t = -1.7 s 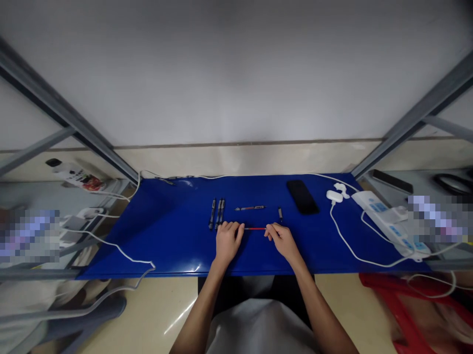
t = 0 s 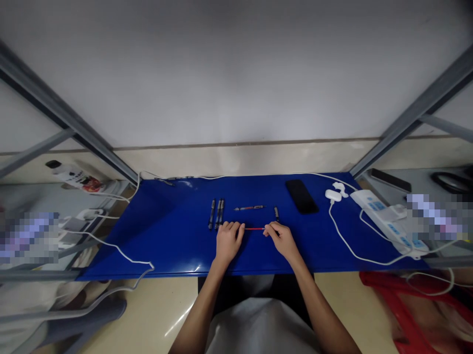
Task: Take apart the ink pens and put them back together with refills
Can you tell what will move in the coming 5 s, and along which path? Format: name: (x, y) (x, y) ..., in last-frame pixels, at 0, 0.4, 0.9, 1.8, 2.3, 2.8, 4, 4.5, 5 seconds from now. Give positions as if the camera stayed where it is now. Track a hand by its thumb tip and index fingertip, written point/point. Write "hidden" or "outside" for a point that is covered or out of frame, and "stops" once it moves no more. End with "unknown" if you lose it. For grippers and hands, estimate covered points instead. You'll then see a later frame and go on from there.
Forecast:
clear pen with dark ends: hidden hidden (249, 228) (250, 228) (250, 228) (252, 230) (258, 237) stops
gray pen grip tip: (276, 211) (276, 211) (276, 211) (268, 226) (267, 226) (264, 229) (262, 239) (259, 238) (256, 239)
left hand: (243, 226)/(241, 233) (254, 235)/(248, 236) (248, 229)/(246, 231) (248, 229)/(246, 231) (248, 229)/(246, 230) (249, 231)/(247, 232) (257, 240)/(255, 236) stops
right hand: (267, 225)/(265, 235) (258, 234)/(258, 240) (275, 222)/(272, 219) (275, 224)/(273, 222) (274, 225)/(273, 222) (271, 226)/(268, 227) (265, 230)/(270, 245) (262, 232)/(264, 240) (262, 232)/(265, 242)

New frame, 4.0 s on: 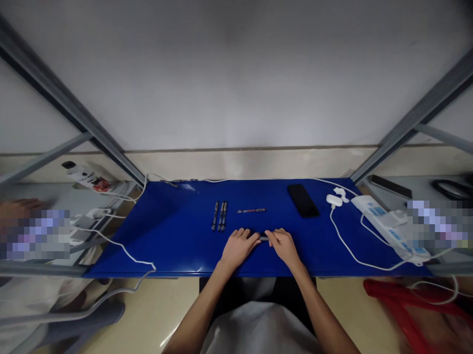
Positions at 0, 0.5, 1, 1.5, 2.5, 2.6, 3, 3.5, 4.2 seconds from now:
clear pen with dark ends: (260, 239) (259, 238) (260, 238) (257, 236) (253, 230) (242, 224) (264, 230) (270, 234) (274, 235)
left hand: (259, 241)/(257, 238) (259, 242)/(257, 234) (259, 244)/(256, 236) (257, 241)/(253, 239) (252, 235)/(252, 234) (246, 229)/(249, 230) (252, 228)/(252, 230) (267, 233)/(268, 235) (247, 234)/(250, 233)
right hand: (267, 232)/(271, 247) (264, 234)/(266, 242) (264, 234)/(266, 243) (262, 236)/(262, 237) (267, 233)/(264, 240) (267, 234)/(262, 233) (276, 229)/(272, 227) (301, 226)/(289, 237) (296, 228)/(293, 235)

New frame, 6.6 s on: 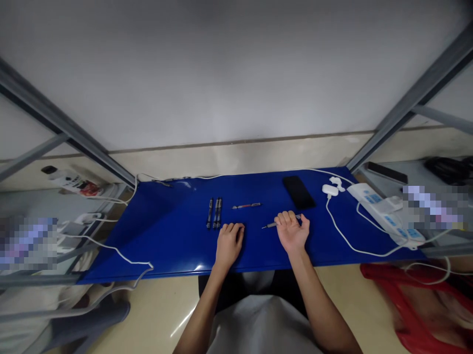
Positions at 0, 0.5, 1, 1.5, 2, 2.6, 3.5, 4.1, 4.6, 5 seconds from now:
clear pen with dark ends: (281, 222) (281, 222) (281, 223) (280, 223) (279, 224) (281, 223) (275, 226) (249, 235) (259, 219) (233, 213)
left hand: (242, 229)/(245, 228) (242, 229)/(245, 228) (242, 229)/(245, 228) (242, 229)/(245, 228) (242, 229)/(245, 228) (243, 229)/(246, 229) (270, 233)/(270, 232) (242, 216)/(244, 218) (261, 233)/(257, 225) (233, 224)/(233, 221)
right hand: (302, 213)/(297, 224) (301, 213)/(296, 224) (301, 214)/(296, 225) (301, 213)/(296, 225) (300, 213)/(296, 225) (301, 214)/(297, 225) (299, 213)/(294, 225) (253, 235)/(246, 227) (259, 226)/(258, 222) (261, 224)/(257, 223)

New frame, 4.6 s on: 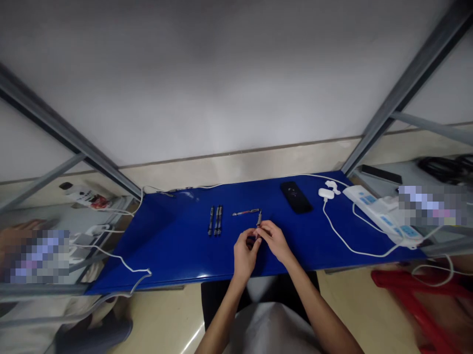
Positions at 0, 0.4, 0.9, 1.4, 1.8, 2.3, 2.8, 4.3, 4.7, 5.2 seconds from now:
clear pen with dark ends: (258, 223) (233, 219) (226, 216) (219, 217) stops
clear pen with dark ends: (246, 211) (246, 211) (246, 211) (246, 211) (246, 211) (246, 211) (250, 216) (251, 234) (251, 233) (245, 232)
left hand: (259, 237)/(256, 229) (233, 229)/(233, 227) (225, 225)/(223, 228) (218, 226)/(215, 230) (218, 225)/(210, 222) (221, 221)/(212, 216) (248, 219)/(249, 218) (246, 234)/(250, 236) stops

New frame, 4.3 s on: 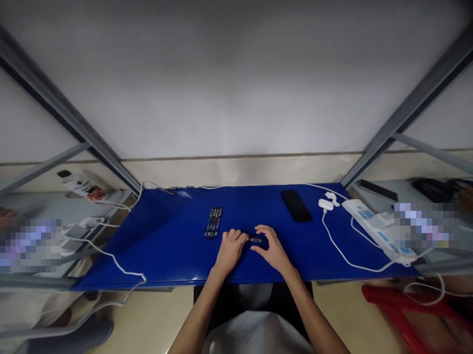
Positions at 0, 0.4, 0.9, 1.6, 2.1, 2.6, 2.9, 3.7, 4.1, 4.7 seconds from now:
clear pen with dark ends: (250, 239) (250, 238) (245, 237) (240, 233) (239, 232) (240, 231) (239, 232) (242, 234) stops
gray pen grip tip: (258, 240) (258, 238) (262, 235) (268, 228) (266, 230) (269, 224) (271, 221) stops
left hand: (246, 239)/(249, 241) (246, 238)/(248, 239) (245, 237)/(247, 238) (238, 232)/(238, 239) (237, 231)/(237, 238) (237, 231)/(237, 237) (237, 231)/(237, 237) (241, 233)/(239, 238) (243, 235)/(241, 238) (244, 235)/(242, 239)
right hand: (255, 243)/(256, 234) (258, 241)/(258, 227) (259, 237)/(257, 226) (275, 228)/(274, 228) (269, 230)/(267, 229) (267, 231)/(265, 219) (257, 236)/(254, 238) (265, 232)/(261, 232) (265, 232)/(259, 233) (263, 235)/(257, 235)

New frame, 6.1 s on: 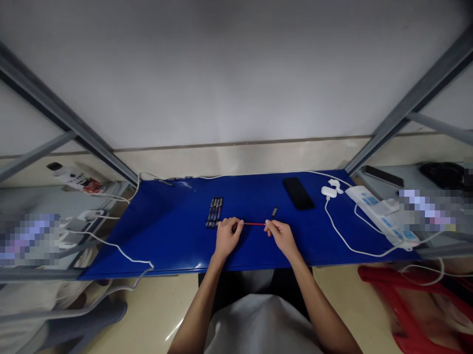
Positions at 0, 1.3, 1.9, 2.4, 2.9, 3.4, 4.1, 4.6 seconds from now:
clear pen with dark ends: (242, 223) (241, 222) (250, 227) (247, 224) (247, 224) (248, 224) (249, 224) (251, 226)
gray pen grip tip: (274, 211) (274, 211) (274, 211) (273, 210) (264, 217) (266, 220) (261, 224) (259, 225)
left hand: (242, 221)/(241, 228) (241, 220)/(240, 227) (249, 228)/(247, 228) (247, 225)/(245, 226) (246, 224)/(244, 225) (246, 224)/(244, 225) (247, 225)/(245, 226) (250, 229)/(250, 226)
right hand: (267, 222)/(266, 233) (266, 222)/(263, 223) (262, 226)/(259, 228) (274, 218)/(271, 212) (270, 220)/(268, 215) (274, 219)/(270, 218) (269, 223)/(264, 221) (266, 224)/(261, 221)

